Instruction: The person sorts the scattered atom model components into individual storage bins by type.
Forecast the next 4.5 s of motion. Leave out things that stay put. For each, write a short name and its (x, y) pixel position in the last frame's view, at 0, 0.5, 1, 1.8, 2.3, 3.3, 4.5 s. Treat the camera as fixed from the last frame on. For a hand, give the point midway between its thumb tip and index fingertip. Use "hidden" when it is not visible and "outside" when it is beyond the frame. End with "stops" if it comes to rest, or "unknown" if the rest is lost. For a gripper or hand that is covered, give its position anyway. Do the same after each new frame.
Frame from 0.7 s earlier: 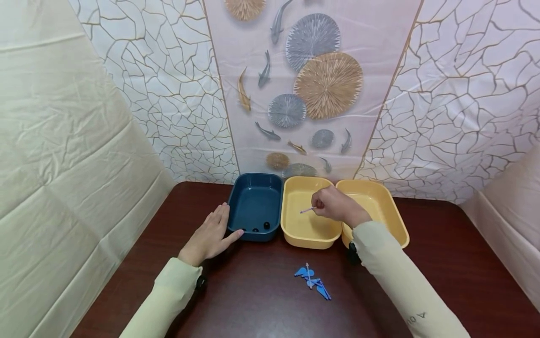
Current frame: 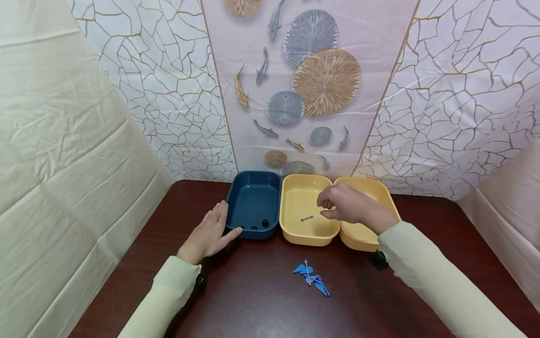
purple bond stick: (324, 285) (324, 285) (324, 285) (324, 285) (324, 283) (322, 276) (325, 249)
right hand: (325, 210) (336, 238) (337, 274) (334, 294) (333, 291) (332, 281) (336, 252)

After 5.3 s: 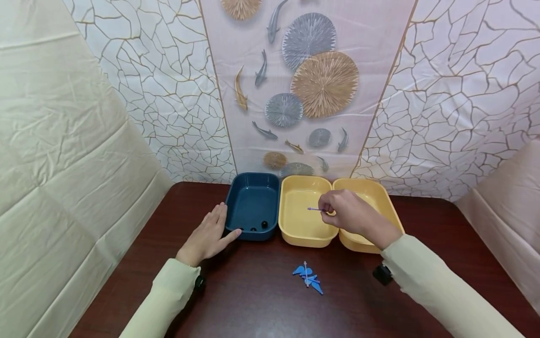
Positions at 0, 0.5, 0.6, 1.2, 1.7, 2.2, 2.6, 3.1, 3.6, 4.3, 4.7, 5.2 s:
purple bond stick: (316, 209) (307, 209) (305, 210) (304, 221) stops
short purple bond stick: (311, 277) (311, 277) (311, 277) (311, 277) (311, 277) (311, 277) (311, 277) (312, 277) (315, 276) (326, 271) (329, 267) (332, 243)
right hand: (327, 214) (316, 211) (315, 212) (316, 210) (327, 230) (328, 262) (324, 280) (322, 282) (326, 279) (335, 269) (338, 263) (339, 239)

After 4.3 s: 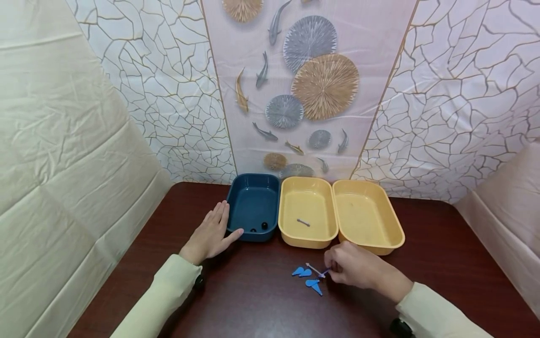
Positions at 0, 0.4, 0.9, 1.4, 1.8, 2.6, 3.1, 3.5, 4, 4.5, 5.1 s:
short purple bond stick: (326, 272) (329, 267) (332, 243) (322, 221) (315, 218) (324, 225) stops
long pale bond stick: (315, 270) (315, 270) (315, 270) (315, 270) (315, 270) (315, 270) (315, 270) (326, 271) (320, 273) (319, 262) (319, 240)
right hand: (335, 270) (338, 264) (338, 240) (332, 219) (324, 212) (339, 244) (338, 268) (334, 277) (332, 275) (334, 266) (334, 241)

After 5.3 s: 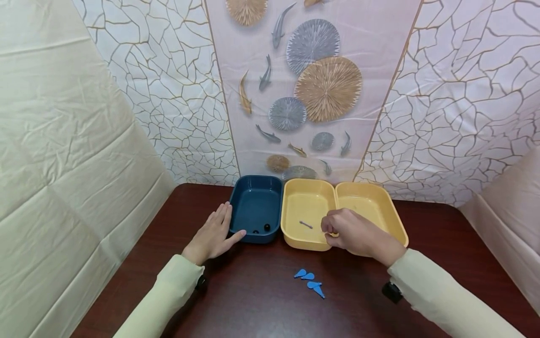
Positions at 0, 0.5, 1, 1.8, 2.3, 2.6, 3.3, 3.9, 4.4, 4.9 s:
blue teardrop orbital piece: (314, 284) (314, 284) (314, 284) (314, 284) (314, 284) (314, 284) (313, 284) (317, 274) (328, 255) (347, 236)
right hand: (333, 235) (325, 226) (325, 222) (332, 255) (323, 278) (322, 283) (322, 284) (329, 274) (342, 256) (358, 237)

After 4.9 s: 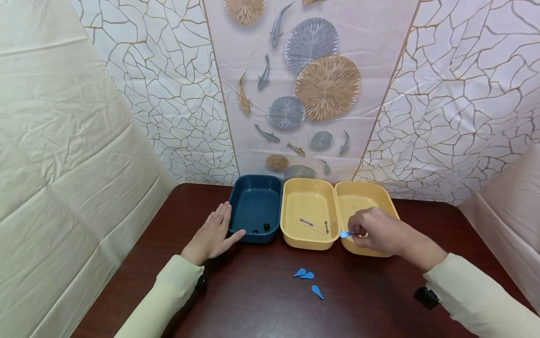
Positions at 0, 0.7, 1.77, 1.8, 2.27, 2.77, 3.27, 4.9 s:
blue teardrop orbital piece: (346, 235) (362, 215) (357, 227) stops
blue teardrop orbital piece: (317, 292) (317, 292) (317, 292) (317, 292) (317, 292) (317, 292) (317, 292) (319, 278)
right hand: (358, 236) (372, 218) (367, 219) (367, 220) (359, 238) (342, 261) (331, 278) (328, 280)

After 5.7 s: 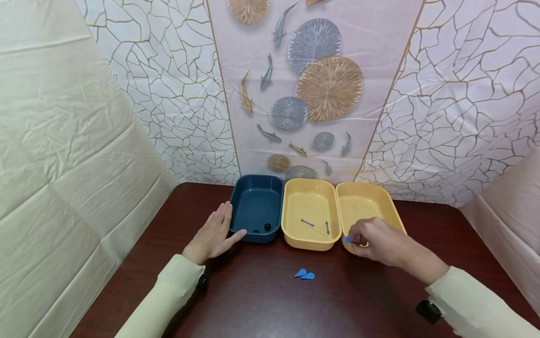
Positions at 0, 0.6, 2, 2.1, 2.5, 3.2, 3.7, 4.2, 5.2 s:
blue teardrop orbital piece: (348, 239) (362, 229) hidden hidden (362, 241) stops
blue teardrop orbital piece: (309, 276) (309, 276) (309, 276) (309, 276) (309, 276) (308, 277) (310, 274) (328, 256) (366, 228)
right hand: (355, 244) (366, 233) (322, 253) (320, 257) (315, 272) (316, 277) (321, 274) (339, 256) (374, 231)

